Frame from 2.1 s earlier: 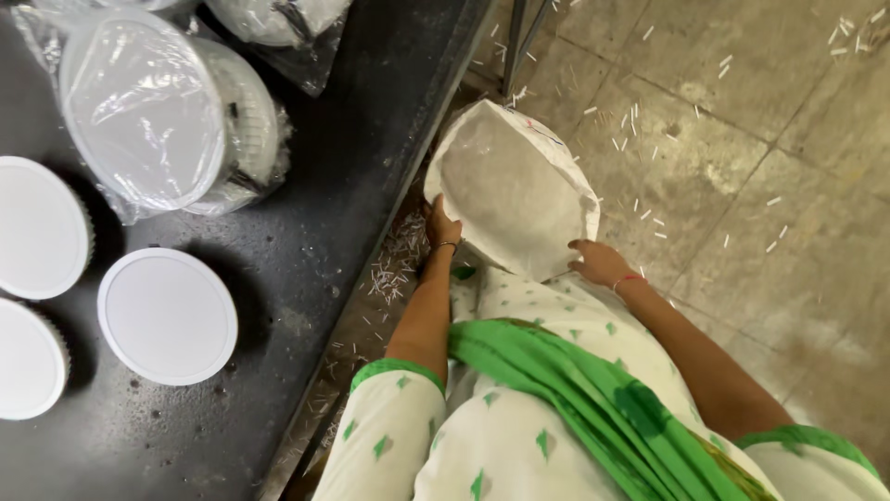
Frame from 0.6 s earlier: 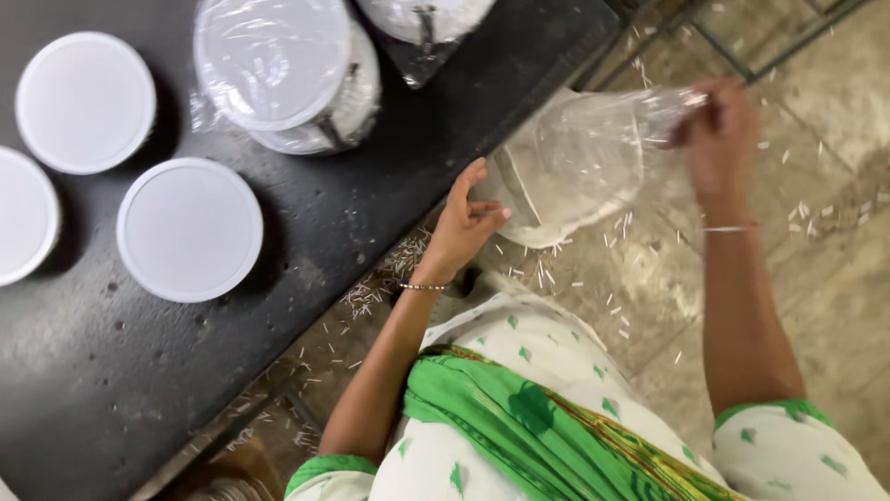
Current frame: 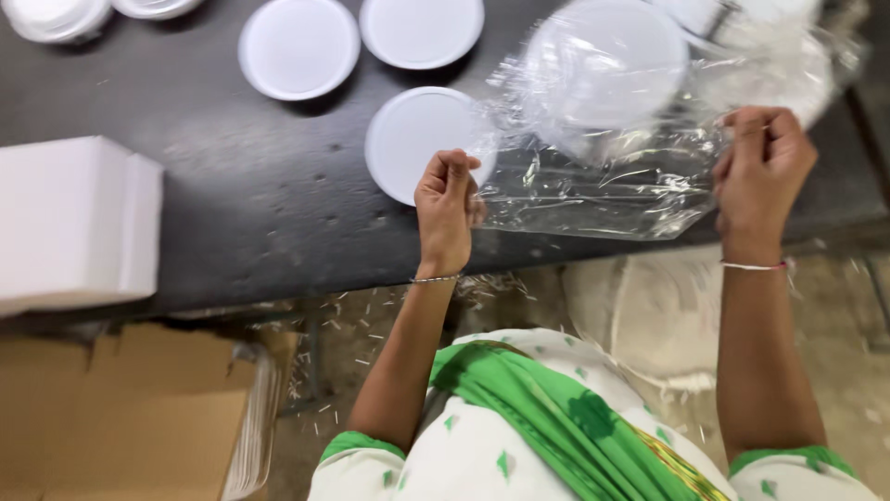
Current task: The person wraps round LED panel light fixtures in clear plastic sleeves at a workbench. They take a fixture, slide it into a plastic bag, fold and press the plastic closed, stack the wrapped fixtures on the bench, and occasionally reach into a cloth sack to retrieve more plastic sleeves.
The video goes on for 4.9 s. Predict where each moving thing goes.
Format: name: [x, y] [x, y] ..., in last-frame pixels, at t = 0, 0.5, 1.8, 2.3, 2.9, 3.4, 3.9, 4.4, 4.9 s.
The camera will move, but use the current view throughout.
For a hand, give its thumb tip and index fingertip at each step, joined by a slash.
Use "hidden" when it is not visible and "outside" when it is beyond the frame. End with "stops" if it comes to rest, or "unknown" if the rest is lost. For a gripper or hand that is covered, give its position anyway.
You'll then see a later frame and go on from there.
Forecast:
round white LED panel light: [428, 145] [428, 145] [428, 145] [428, 145] [428, 145] [428, 145] [428, 129] [424, 132] [451, 160]
clear plastic sleeve: [598, 164] [276, 126] [292, 176] [321, 188] [285, 215] [297, 213] [283, 204] [279, 202] [284, 188]
left hand: [458, 158]/[473, 166] [261, 161]/[245, 176] [373, 258]/[378, 174] [240, 205]/[237, 204] [170, 248]/[162, 245] [292, 191]/[270, 172] [353, 214]/[339, 177] [331, 197]/[319, 169] [358, 160]/[346, 142]
right hand: [748, 116]/[737, 132] [332, 176]/[348, 128] [279, 186]/[266, 142] [253, 181]/[231, 115] [350, 245]/[324, 192] [387, 253]/[379, 233] [464, 175]/[438, 150] [490, 135]/[451, 119] [491, 98]/[485, 110]

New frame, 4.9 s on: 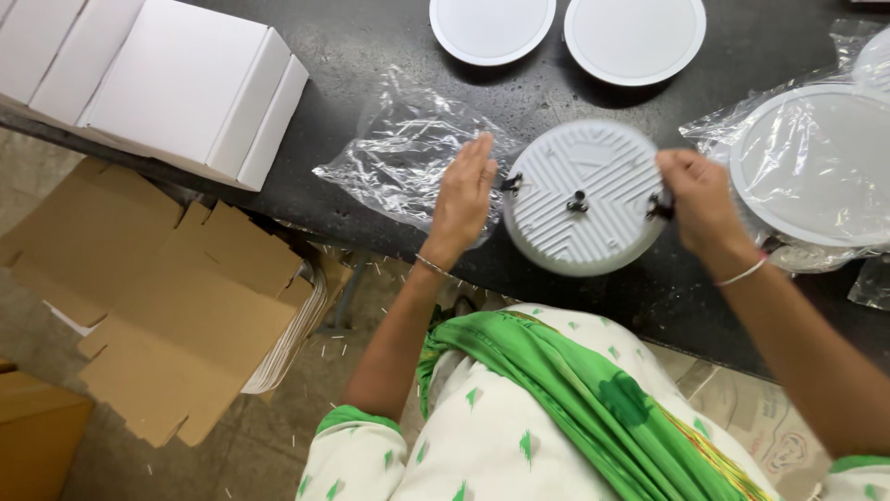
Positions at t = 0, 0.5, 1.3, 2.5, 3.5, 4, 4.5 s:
round white LED panel light: [583, 196] [562, 235] [513, 195] [495, 157] [527, 242] [524, 243] [522, 252]
clear plastic sleeve: [410, 156] [422, 149] [438, 134] [503, 166] [531, 228] [528, 227] [526, 238]
left hand: [494, 160]/[488, 134] [489, 180]/[506, 138] [533, 172]/[538, 151] [500, 222]/[528, 187] [500, 172]/[499, 165] [525, 159]/[519, 147] [535, 193]/[526, 142]
right hand: [661, 154]/[646, 161] [636, 217]/[619, 221] [573, 206]/[567, 191] [552, 179]/[554, 167] [577, 207]/[551, 186] [551, 188]/[540, 182] [547, 186]/[541, 187]

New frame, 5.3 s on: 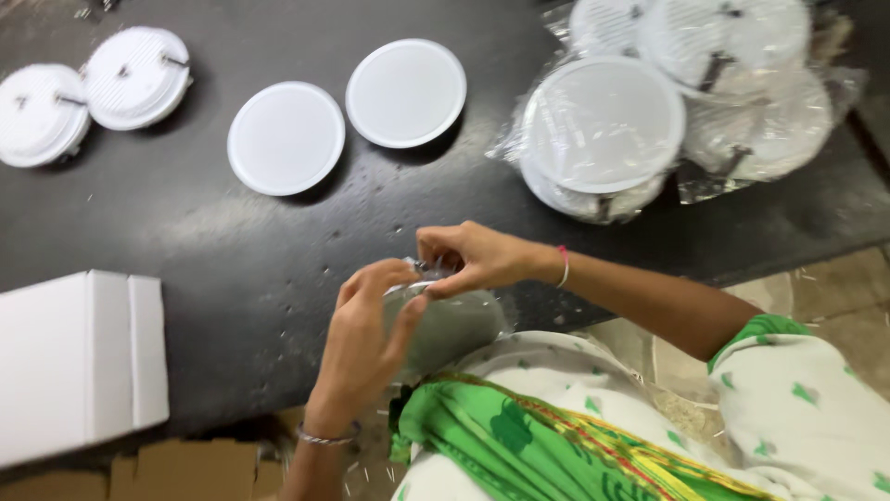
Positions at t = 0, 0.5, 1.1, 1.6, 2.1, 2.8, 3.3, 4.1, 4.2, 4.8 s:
white woven sack: [681, 355] [681, 355] [681, 355] [681, 355] [718, 355] outside outside [473, 352] stops
round white LED panel light: [442, 327] [594, 59] [594, 122] [586, 119] stops
clear plastic sleeve: [442, 317] [594, 59] [591, 121] [582, 118] stops
clear plastic sleeve: hidden hidden hidden hidden hidden hidden hidden [531, 224] [481, 213] [353, 236]
left hand: [420, 298]/[401, 263] [392, 275]/[360, 243] [403, 261]/[394, 228] [600, 371]/[616, 355] [669, 338]/[668, 311] [745, 391]/[792, 352] [762, 344]/[784, 289] [425, 225]/[438, 220] [350, 227]/[365, 225] [242, 271]/[224, 261]
right hand: [431, 293]/[437, 267] [654, 137]/[706, 91] [650, 190]/[632, 165] [635, 353]/[681, 338] [659, 443]/[652, 437] [724, 442]/[721, 430] [763, 347]/[771, 342] [571, 250]/[571, 245] [526, 237]/[522, 235] [406, 212]/[382, 200]

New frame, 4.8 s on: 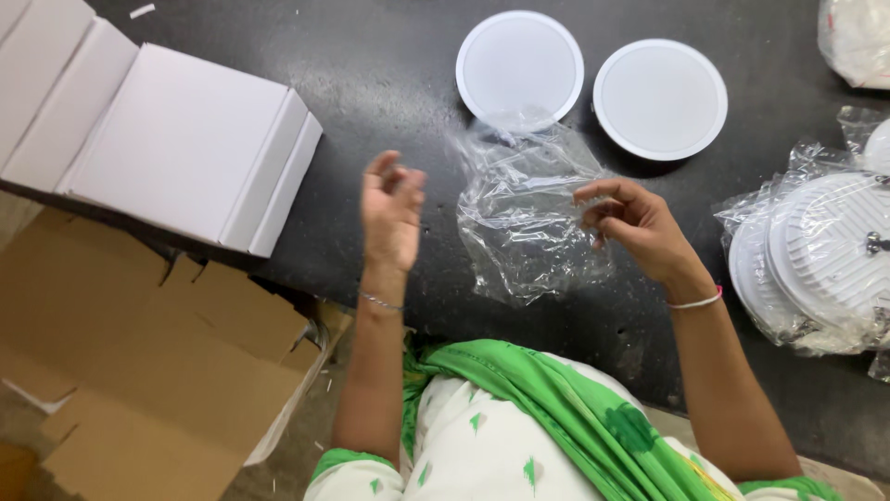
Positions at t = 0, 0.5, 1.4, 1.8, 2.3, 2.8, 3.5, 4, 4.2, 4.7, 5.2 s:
round white LED panel light: [520, 71] [520, 71] [520, 71] [520, 71] [520, 71] [563, 100] [596, 269] [550, 247] [547, 245] [496, 195] [483, 183]
clear plastic sleeve: [528, 209] [491, 235] [477, 231] [472, 226] [453, 214] [440, 206] [470, 230] [460, 198] [475, 195] [493, 197] [489, 194]
left hand: [412, 178]/[392, 155] [416, 204]/[408, 198] [461, 194]/[438, 174] [450, 168]/[435, 170] [485, 205]/[442, 160] [511, 246]/[501, 214] [556, 248]/[558, 221] [565, 249]/[571, 220] [581, 239]/[589, 208] [566, 257]/[574, 226] [494, 266]/[517, 221]
right hand: [596, 220]/[583, 195] [570, 209]/[556, 200] [499, 275]/[508, 219] [503, 267]/[509, 221] [568, 98]/[554, 72] [640, 45]/[640, 66] [657, 246]/[637, 249] [610, 244]/[596, 236] [611, 257]/[599, 238] [553, 213]/[539, 192] [538, 208]/[533, 190]

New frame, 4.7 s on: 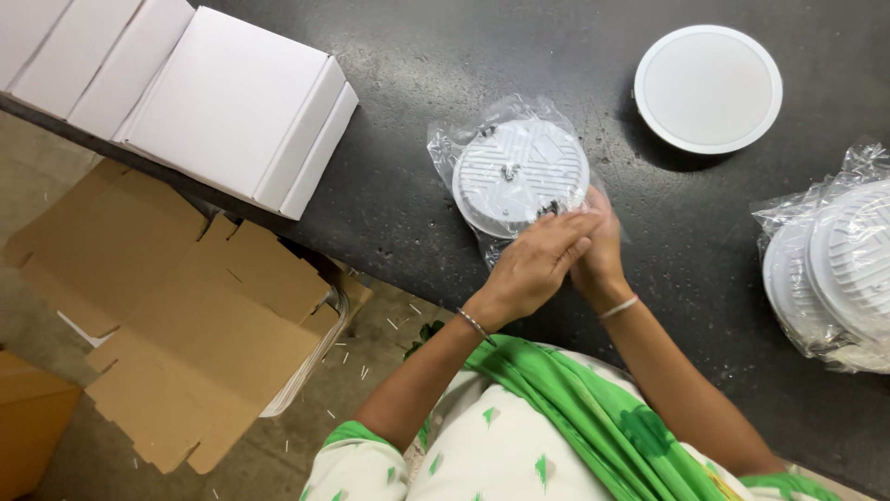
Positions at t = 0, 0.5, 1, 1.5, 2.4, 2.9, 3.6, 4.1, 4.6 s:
round white LED panel light: [520, 175] [509, 164] [564, 178] [574, 288] [582, 313] [574, 315] [726, 240] outside outside
clear plastic sleeve: [517, 178] [513, 176] [581, 173] [582, 267] [585, 302] [577, 304] [730, 239] outside outside
left hand: [584, 244]/[597, 213] [513, 249]/[539, 204] [506, 160]/[527, 171] [539, 216]/[556, 199] [613, 279]/[615, 216] [555, 268]/[576, 261] [513, 186]/[516, 134] [552, 241]/[566, 215] [688, 497]/[704, 488]
right hand: [577, 200]/[566, 177] [563, 195]/[560, 176] [732, 191]/[700, 184] [618, 247]/[593, 229] [583, 249]/[587, 264] [579, 250]/[569, 264] [832, 260]/[825, 257] outside [774, 486]/outside

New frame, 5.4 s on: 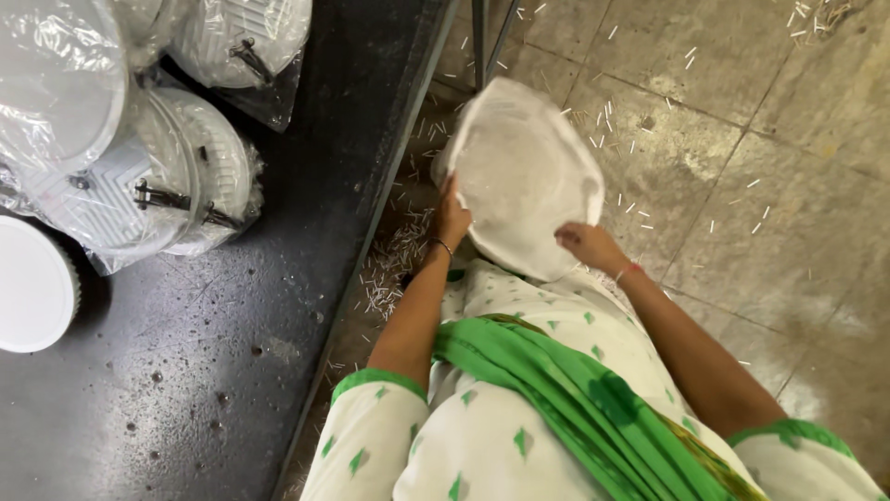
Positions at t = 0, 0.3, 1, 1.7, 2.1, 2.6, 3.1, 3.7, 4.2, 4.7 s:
white woven sack: [526, 178] [627, 168] [483, 149] [399, 268] stops
round white LED panel light: [24, 283] [24, 283] [24, 283] [24, 283] [24, 283] [24, 283] [24, 283] [24, 283] [24, 283] outside
clear plastic sleeve: hidden hidden [528, 54] [179, 339] [112, 436] [154, 496] outside outside [144, 500] outside
left hand: [467, 202]/[455, 155] [516, 214]/[524, 152] [453, 198]/[423, 150] [110, 411]/[90, 409] outside [118, 498]/outside [115, 483]/[88, 498] [203, 447]/[136, 478] [193, 437]/[127, 445] [181, 419]/[117, 439]
right hand: [558, 242]/[557, 237] [548, 182]/[541, 163] [546, 46]/[549, 32] [200, 234]/[209, 219] [62, 362]/[55, 360] [75, 477]/[48, 470] [190, 475]/[140, 455] [154, 442]/[143, 444] [67, 218]/[11, 224] outside

